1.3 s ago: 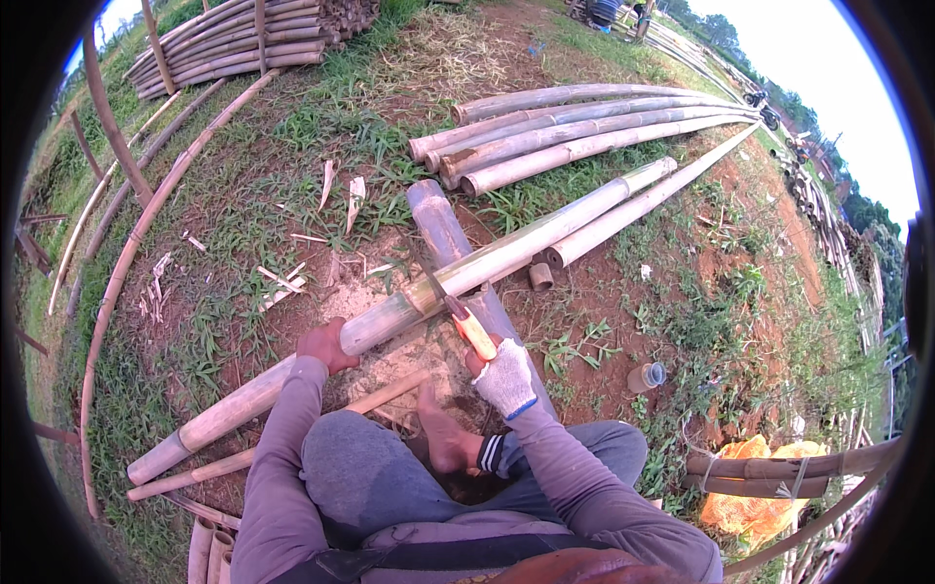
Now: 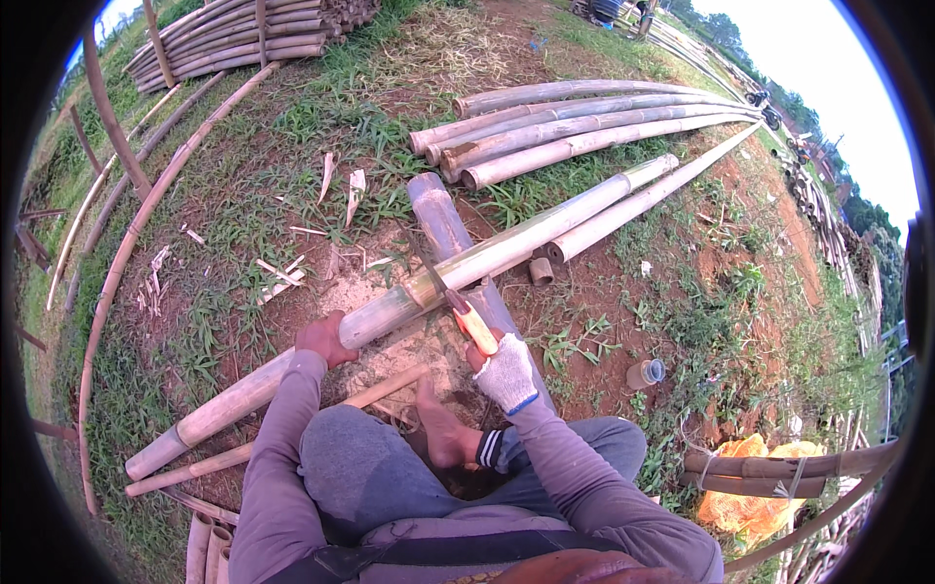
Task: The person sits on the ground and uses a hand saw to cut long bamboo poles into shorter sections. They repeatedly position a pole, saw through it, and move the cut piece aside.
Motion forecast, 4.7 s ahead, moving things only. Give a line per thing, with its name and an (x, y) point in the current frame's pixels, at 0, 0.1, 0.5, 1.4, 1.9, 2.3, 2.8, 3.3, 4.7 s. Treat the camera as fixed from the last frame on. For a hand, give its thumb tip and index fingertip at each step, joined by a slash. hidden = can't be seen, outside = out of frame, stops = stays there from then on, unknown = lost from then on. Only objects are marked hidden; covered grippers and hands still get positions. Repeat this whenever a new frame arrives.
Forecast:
hand saw with orange handle: (459, 305) (458, 305) (458, 309) (475, 325) (449, 282) (476, 326) (507, 370) (450, 296) (452, 288)
left hand: (357, 357)/(340, 323) (357, 357)/(340, 323) (355, 358)/(339, 322) (364, 345)/(349, 315) (370, 343)/(355, 312) (369, 349)/(357, 314) (367, 348)/(351, 316) (363, 350)/(352, 316) (370, 340)/(356, 312)
right hand: (468, 347)/(480, 346) (467, 347)/(479, 345) (467, 350)/(478, 347) (507, 366)/(516, 349) (468, 312)/(478, 312) (500, 359)/(511, 364) (529, 414)/(536, 417) (468, 331)/(477, 334) (472, 325)/(480, 320)

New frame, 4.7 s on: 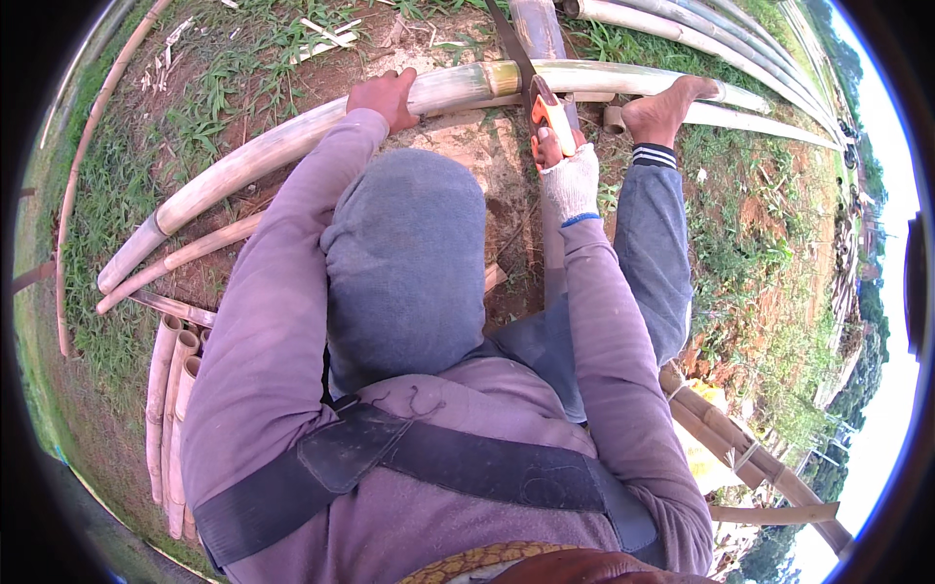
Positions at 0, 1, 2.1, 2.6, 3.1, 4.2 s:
hand saw with orange handle: (536, 88) (548, 83) (541, 89) (545, 84) (552, 113) (549, 117)
right hand: (545, 132)/(552, 132) (571, 125)/(578, 111) (543, 114)/(560, 99) (551, 103)/(564, 88) (565, 148)/(577, 130) (564, 154)/(574, 137)

